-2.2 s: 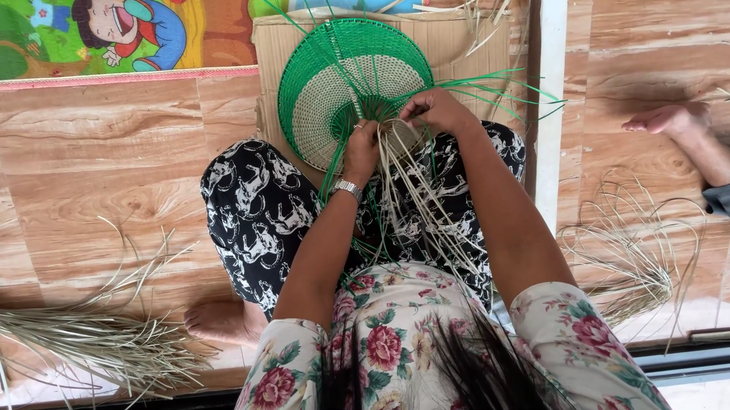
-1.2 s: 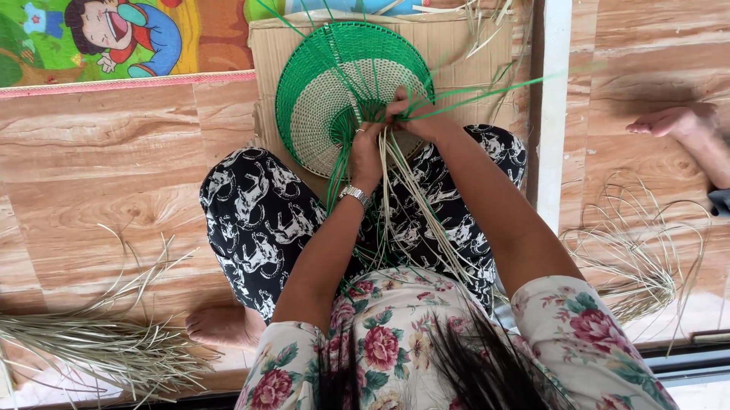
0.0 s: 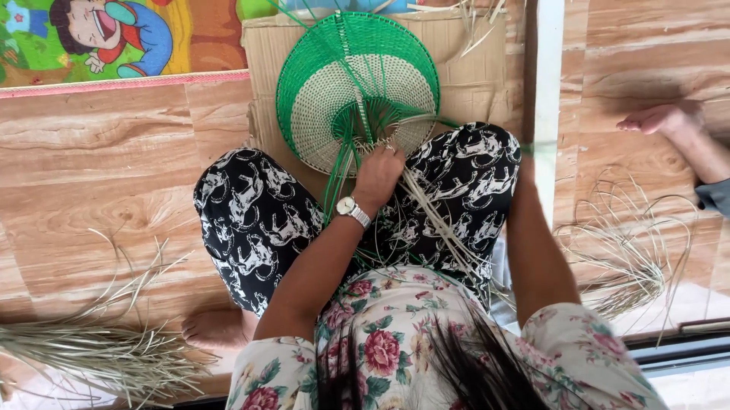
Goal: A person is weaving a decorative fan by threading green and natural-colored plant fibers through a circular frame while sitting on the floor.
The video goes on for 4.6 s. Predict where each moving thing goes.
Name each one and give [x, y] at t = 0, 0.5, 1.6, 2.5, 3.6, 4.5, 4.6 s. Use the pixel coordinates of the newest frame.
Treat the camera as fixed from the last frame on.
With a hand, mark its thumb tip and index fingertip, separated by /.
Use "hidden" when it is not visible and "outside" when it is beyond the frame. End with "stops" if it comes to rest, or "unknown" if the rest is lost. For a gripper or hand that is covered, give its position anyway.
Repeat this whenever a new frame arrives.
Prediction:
left hand: [396, 156]/[396, 156] [403, 179]/[408, 175] [382, 132]/[389, 132] [384, 151]/[387, 152] [393, 140]/[398, 147] [391, 134]/[402, 133] [392, 134]/[402, 132]
right hand: [507, 121]/[509, 116] [528, 137]/[531, 130] [412, 191]/[413, 188] [410, 220]/[408, 217] [405, 221]/[407, 220] [392, 116]/[414, 118] [392, 114]/[409, 121]

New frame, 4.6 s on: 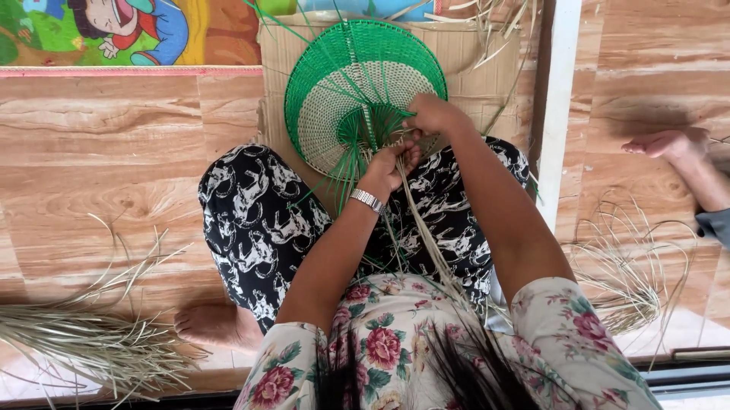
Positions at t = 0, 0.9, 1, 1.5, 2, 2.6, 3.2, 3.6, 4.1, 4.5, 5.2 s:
round green and cream woven fan with loose fiber ends: [365, 99] [357, 111] [359, 113] [353, 118] [361, 108] [357, 102] stops
left hand: [401, 143]/[412, 142] [400, 139]/[401, 142] [401, 140]/[402, 145] [381, 182]/[384, 194] [401, 210]/[391, 180] [395, 140]/[395, 128] [399, 138]/[395, 138] [400, 138]/[397, 131] [398, 139]/[400, 138] [398, 140]/[401, 134] [400, 150]/[402, 135]
right hand: [403, 123]/[420, 131] [410, 137]/[415, 144] [410, 138]/[416, 145] [400, 135]/[409, 144] [409, 136]/[410, 143] [406, 126]/[404, 128] [405, 123]/[407, 127] [406, 124]/[407, 127] [406, 121]/[407, 127] [407, 130]/[407, 124] [402, 113]/[402, 112]

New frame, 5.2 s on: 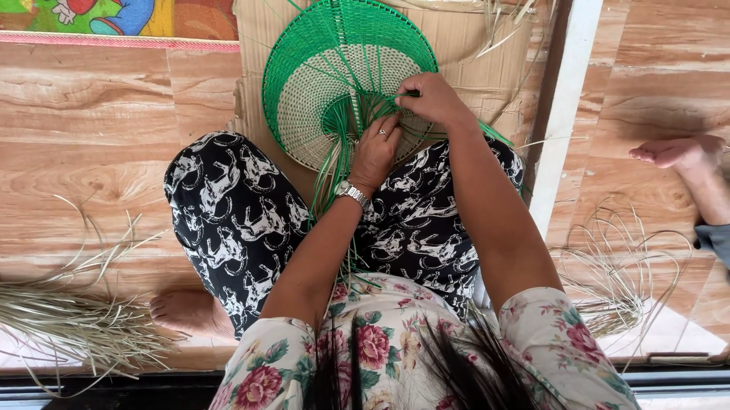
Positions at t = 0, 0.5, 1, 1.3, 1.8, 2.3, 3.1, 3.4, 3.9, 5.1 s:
left hand: [396, 142]/[400, 127] [397, 142]/[401, 128] [394, 142]/[399, 120] [395, 141]/[402, 116] [396, 143]/[402, 119] [395, 145]/[403, 120] [348, 137]/[357, 129] [358, 138]/[358, 137] [364, 138]/[354, 148] [382, 171]/[373, 169]

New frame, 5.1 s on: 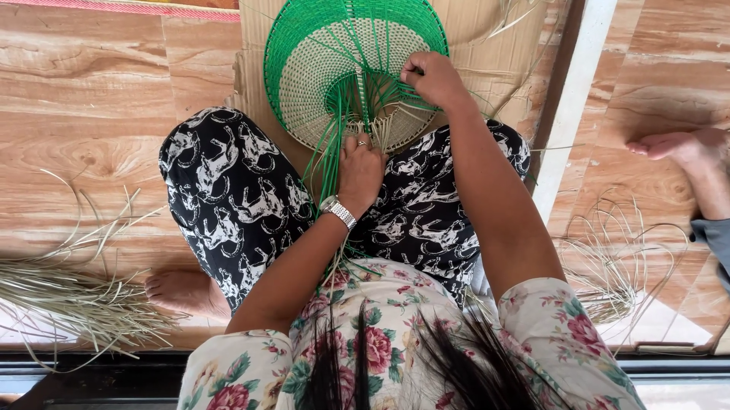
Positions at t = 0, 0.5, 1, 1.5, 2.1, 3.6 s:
left hand: [385, 157]/[375, 155] [385, 162]/[378, 163] [389, 162]/[383, 160] [389, 163]/[384, 156] [391, 124]/[400, 102] [390, 125]/[397, 91]

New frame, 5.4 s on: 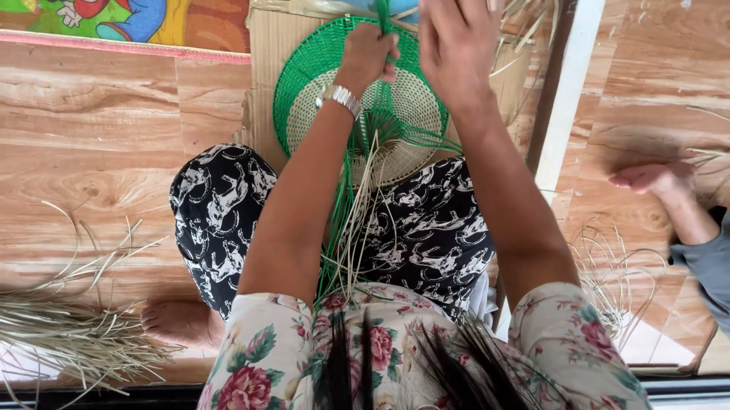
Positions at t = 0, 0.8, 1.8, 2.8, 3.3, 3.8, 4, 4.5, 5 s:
round green and cream woven fan with loose fiber ends: [360, 100] [362, 99] [360, 97] [359, 97] [356, 97] [357, 98] [358, 103] [359, 106] [363, 115]
left hand: [394, 43]/[394, 53] [362, 115]/[367, 106] [370, 103]/[361, 94] [373, 110]/[370, 104] [373, 110]/[370, 98] [385, 90]/[373, 91] [373, 80]/[362, 76] [371, 138]/[364, 143] [354, 151]/[362, 149]
right hand: [427, 23]/[421, 14] [378, 88]/[382, 90] [389, 91]/[388, 85] [394, 98]/[392, 93] [387, 97]/[387, 87] unknown

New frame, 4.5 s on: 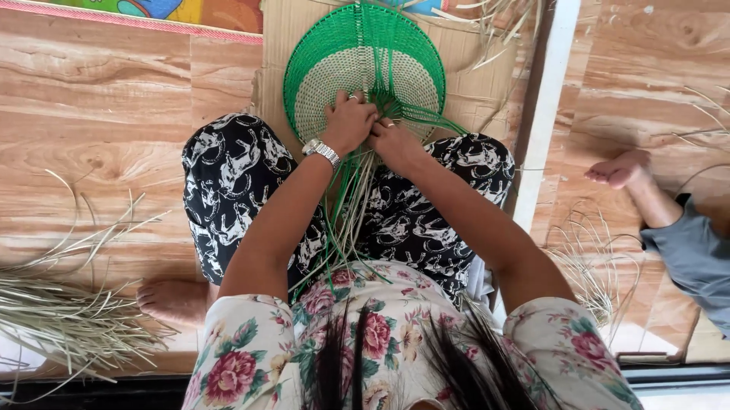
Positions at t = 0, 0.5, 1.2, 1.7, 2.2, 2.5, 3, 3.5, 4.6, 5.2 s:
round green and cream woven fan with loose fiber ends: [364, 82] [368, 90] [374, 96] [370, 89] [372, 82] [367, 86] [362, 81] stops
left hand: [375, 114]/[367, 119] [356, 130]/[364, 127] [307, 108]/[323, 104] [334, 64]/[316, 37] [321, 89]/[320, 76] [198, 78]/[179, 42] [376, 117]/[373, 103] [370, 112]/[384, 99] [374, 103]/[374, 100] [375, 90]/[374, 83]
right hand: [381, 143]/[372, 140] [390, 219]/[381, 214] [401, 279]/[376, 264] [384, 135]/[381, 119] [370, 142]/[362, 121] [399, 102]/[394, 91] [392, 122]/[378, 112] [396, 120]/[387, 123] [392, 114]/[388, 105] [391, 115]/[385, 105]

